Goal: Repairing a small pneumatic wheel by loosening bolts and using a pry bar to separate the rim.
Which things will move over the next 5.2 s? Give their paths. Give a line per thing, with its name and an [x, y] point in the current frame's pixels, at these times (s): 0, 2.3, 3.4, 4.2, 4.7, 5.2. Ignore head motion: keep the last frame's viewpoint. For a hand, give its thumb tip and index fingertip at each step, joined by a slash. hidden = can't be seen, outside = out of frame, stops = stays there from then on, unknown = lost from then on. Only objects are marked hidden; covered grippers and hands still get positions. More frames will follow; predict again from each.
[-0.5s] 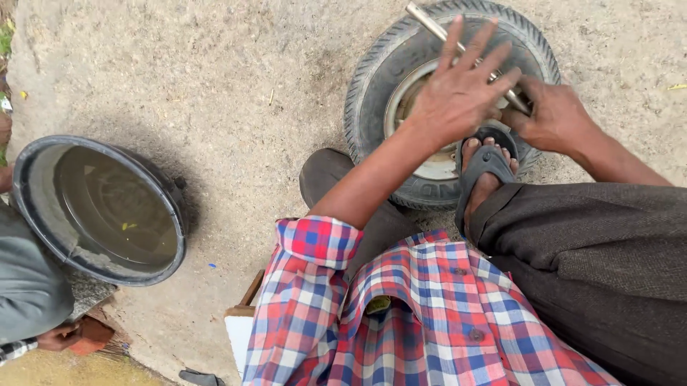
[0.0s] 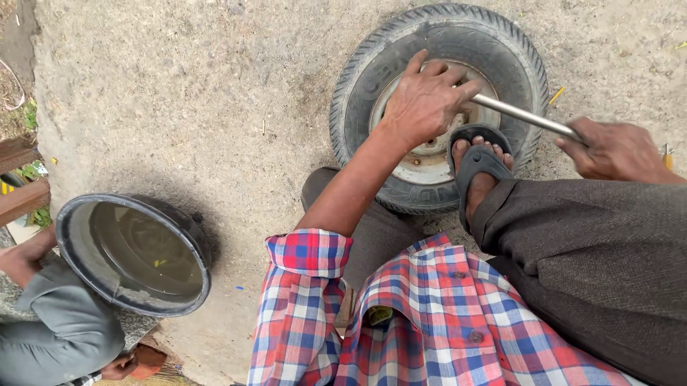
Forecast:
metal T-handle socket wrench: [488, 103] [439, 77] [458, 91] [479, 120] [474, 107] [468, 99]
right hand: [560, 143]/[570, 142] [455, 119]/[444, 73] [440, 114]/[456, 20] [503, 52]/[502, 49] [487, 164]/[483, 163] unknown

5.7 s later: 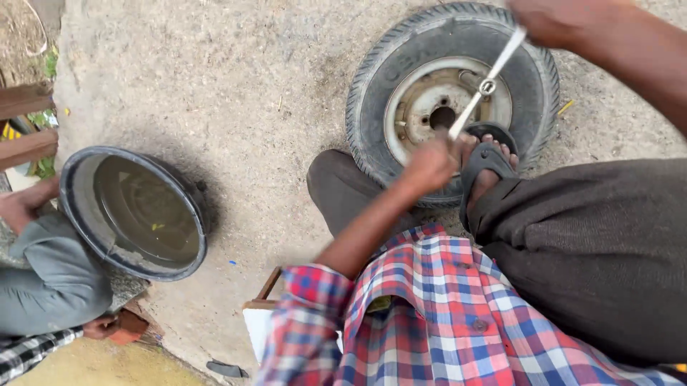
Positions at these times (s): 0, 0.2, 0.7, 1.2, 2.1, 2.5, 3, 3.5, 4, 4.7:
metal T-handle socket wrench: [487, 87] [491, 83] [498, 66] [496, 88] [493, 86] [491, 86] [502, 82] [496, 74] [464, 142] [462, 78]
left hand: [470, 140]/[451, 142] [511, 130]/[501, 121] [506, 162]/[495, 151] [428, 99]/[401, 50] [437, 161]/[436, 145] [332, 130]/[324, 125] [342, 155]/[336, 154] stops
right hand: [538, 70]/[536, 65] [525, 24]/[545, 15] [528, 21]/[530, 21] [496, 136]/[509, 117] unknown

